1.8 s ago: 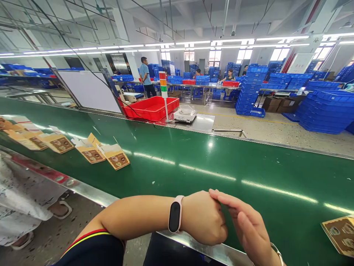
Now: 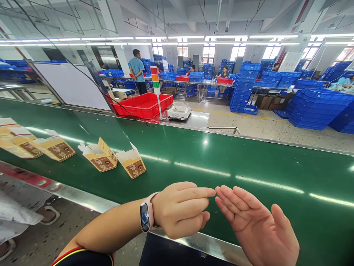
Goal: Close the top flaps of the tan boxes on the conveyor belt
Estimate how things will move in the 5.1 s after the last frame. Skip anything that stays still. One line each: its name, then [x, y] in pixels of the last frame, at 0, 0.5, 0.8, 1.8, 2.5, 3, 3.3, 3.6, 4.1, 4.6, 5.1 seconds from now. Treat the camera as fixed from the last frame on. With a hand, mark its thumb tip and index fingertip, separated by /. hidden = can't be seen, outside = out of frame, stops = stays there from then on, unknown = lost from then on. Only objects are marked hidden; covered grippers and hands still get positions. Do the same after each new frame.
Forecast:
tan cardboard box: [132, 163] [132, 163] [132, 163] [186, 188] [201, 196] [220, 201] [262, 199] stops
tan cardboard box: [101, 157] [101, 157] [101, 157] [101, 157] [101, 157] [101, 157] [153, 168] [194, 185] [209, 188] [217, 195] [226, 203]
left hand: [207, 213]/[194, 222] [210, 198]/[200, 214] [206, 204]/[195, 215] [192, 197]/[178, 182] [202, 197]/[199, 186] [161, 176]/[146, 173] [155, 170]/[143, 156] [198, 196]/[186, 182] [204, 192]/[200, 190] [212, 197]/[207, 207] [228, 204]/[227, 193]
right hand: [272, 200]/[238, 190] [267, 200]/[231, 191] [259, 196]/[227, 191] [192, 211]/[194, 190] [204, 195]/[210, 186] [222, 213]/[230, 190] [269, 204]/[280, 186] [203, 220]/[203, 198] [211, 194]/[216, 190] [222, 195]/[221, 207] [227, 199]/[234, 193]

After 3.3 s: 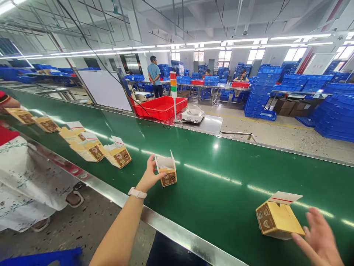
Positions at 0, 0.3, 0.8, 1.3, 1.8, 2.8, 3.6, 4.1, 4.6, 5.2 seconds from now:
tan cardboard box: [166, 171] [207, 194] [222, 200] [231, 209] [240, 219] outside outside outside outside hidden
tan cardboard box: [118, 154] [118, 154] [118, 154] [118, 154] [118, 154] [167, 173] [227, 206] [240, 214] [253, 223] [283, 234]
tan cardboard box: [90, 149] [90, 149] [90, 149] [90, 149] [90, 149] [90, 149] [90, 149] [90, 149] [90, 149] [158, 175]
left hand: [167, 172]/[156, 157] [208, 205]/[196, 188] [214, 201]/[210, 198] [223, 208]/[217, 218] [240, 218]/[240, 206] [172, 175]/[158, 167] [220, 209]/[221, 215] [231, 209]/[227, 199] [242, 214]/[237, 202] [166, 179]/[144, 170]
right hand: [291, 227]/[305, 207] [212, 232]/[214, 208] [222, 204]/[227, 201] [234, 208]/[232, 221] [240, 213]/[247, 207] [246, 225]/[247, 218] [214, 218]/[212, 214] [242, 211]/[248, 213] [252, 220]/[253, 207] [229, 239]/[234, 238]

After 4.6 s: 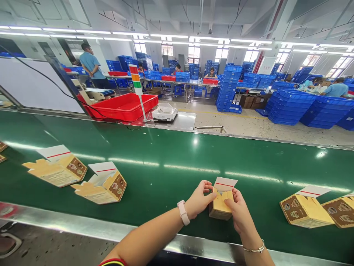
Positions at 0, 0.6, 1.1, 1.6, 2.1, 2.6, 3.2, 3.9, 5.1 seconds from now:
tan cardboard box: [222, 201] [233, 202] [233, 202] [233, 202] [233, 202] [233, 202] [233, 202] [233, 202] hidden
tan cardboard box: [103, 186] [127, 181] [178, 194] [192, 195] [204, 199] [219, 200] [254, 199] stops
tan cardboard box: [58, 168] [58, 168] [58, 168] [58, 168] [58, 168] [58, 168] [137, 176] [196, 196] [223, 199]
left hand: [216, 196]/[212, 187] [139, 183]/[110, 180] [182, 206]/[175, 189] [189, 191]/[187, 202] [202, 200]/[205, 188] [206, 194]/[203, 186] [144, 184]/[135, 168] [198, 207]/[200, 205] [162, 184]/[156, 180]
right hand: [225, 198]/[226, 188] [205, 221]/[206, 219] [183, 214]/[184, 192] [197, 194]/[196, 197] [205, 194]/[209, 185] [218, 208]/[229, 188] unknown

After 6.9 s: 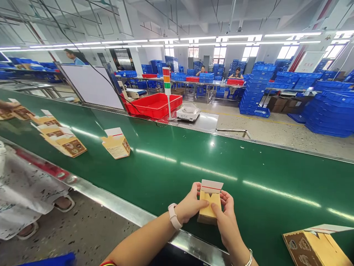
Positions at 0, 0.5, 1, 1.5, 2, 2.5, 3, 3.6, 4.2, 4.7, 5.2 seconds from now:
tan cardboard box: [210, 202] [221, 208] [261, 205] [261, 205] [261, 205] [261, 205] [261, 205] [261, 205] [261, 205] hidden hidden
tan cardboard box: [117, 145] [117, 145] [117, 145] [173, 172] [204, 191] [222, 199] [236, 204] [250, 216] [266, 225] [280, 221] [280, 221]
tan cardboard box: [67, 144] [67, 144] [67, 144] [67, 144] [67, 144] [67, 144] [67, 144] [67, 144] [67, 144] [67, 144] [169, 178]
left hand: [211, 203]/[205, 188] [179, 176]/[171, 169] [129, 151]/[107, 139] [181, 183]/[167, 165] [201, 214]/[200, 186] [211, 200]/[217, 189] [225, 217]/[225, 212] [222, 209]/[219, 203] [165, 184]/[162, 183] [119, 158]/[84, 158] [179, 182]/[169, 169]
right hand: [213, 201]/[218, 192] [221, 214]/[233, 197] unknown

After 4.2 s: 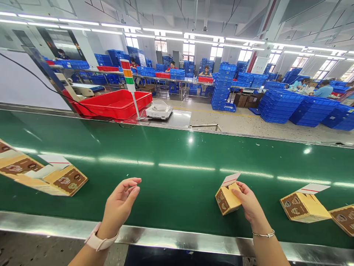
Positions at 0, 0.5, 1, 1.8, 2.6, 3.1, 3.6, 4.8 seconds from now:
tan cardboard box: [229, 197] [238, 190] [238, 190] [238, 190] [238, 190] hidden hidden hidden
tan cardboard box: [62, 178] [62, 178] [138, 178] [188, 190] [210, 197] [223, 192] [257, 193] [257, 193]
tan cardboard box: [21, 167] [21, 167] [21, 167] [21, 167] [21, 167] [21, 167] [161, 176] [205, 196]
left hand: [137, 186]/[134, 187] [70, 169]/[5, 179] [154, 181]/[142, 170] [191, 201]/[195, 201] [210, 195]/[207, 185] [91, 170]/[36, 174] [169, 187]/[157, 173] [188, 186]/[183, 176]

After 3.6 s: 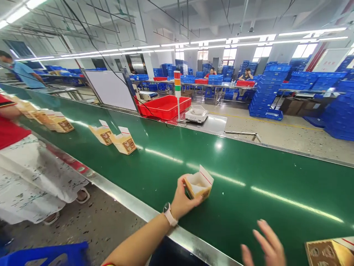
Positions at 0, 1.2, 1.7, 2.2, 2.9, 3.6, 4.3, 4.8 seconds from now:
tan cardboard box: [199, 185] [244, 224] outside outside outside outside hidden hidden
tan cardboard box: [124, 142] [124, 142] [124, 142] [189, 168] [235, 216] [253, 228] outside outside
tan cardboard box: [102, 134] [102, 134] [102, 134] [102, 134] [102, 134] [102, 134] [151, 149] [219, 214]
left hand: [199, 195]/[189, 177] [219, 201]/[213, 188] [153, 160]/[137, 157] [190, 176]/[182, 163] [224, 207]/[220, 192] [209, 194]/[206, 185] [157, 151]/[148, 145] [215, 237]/[214, 209]
right hand: [249, 241]/[256, 227] [237, 228]/[260, 220] unknown

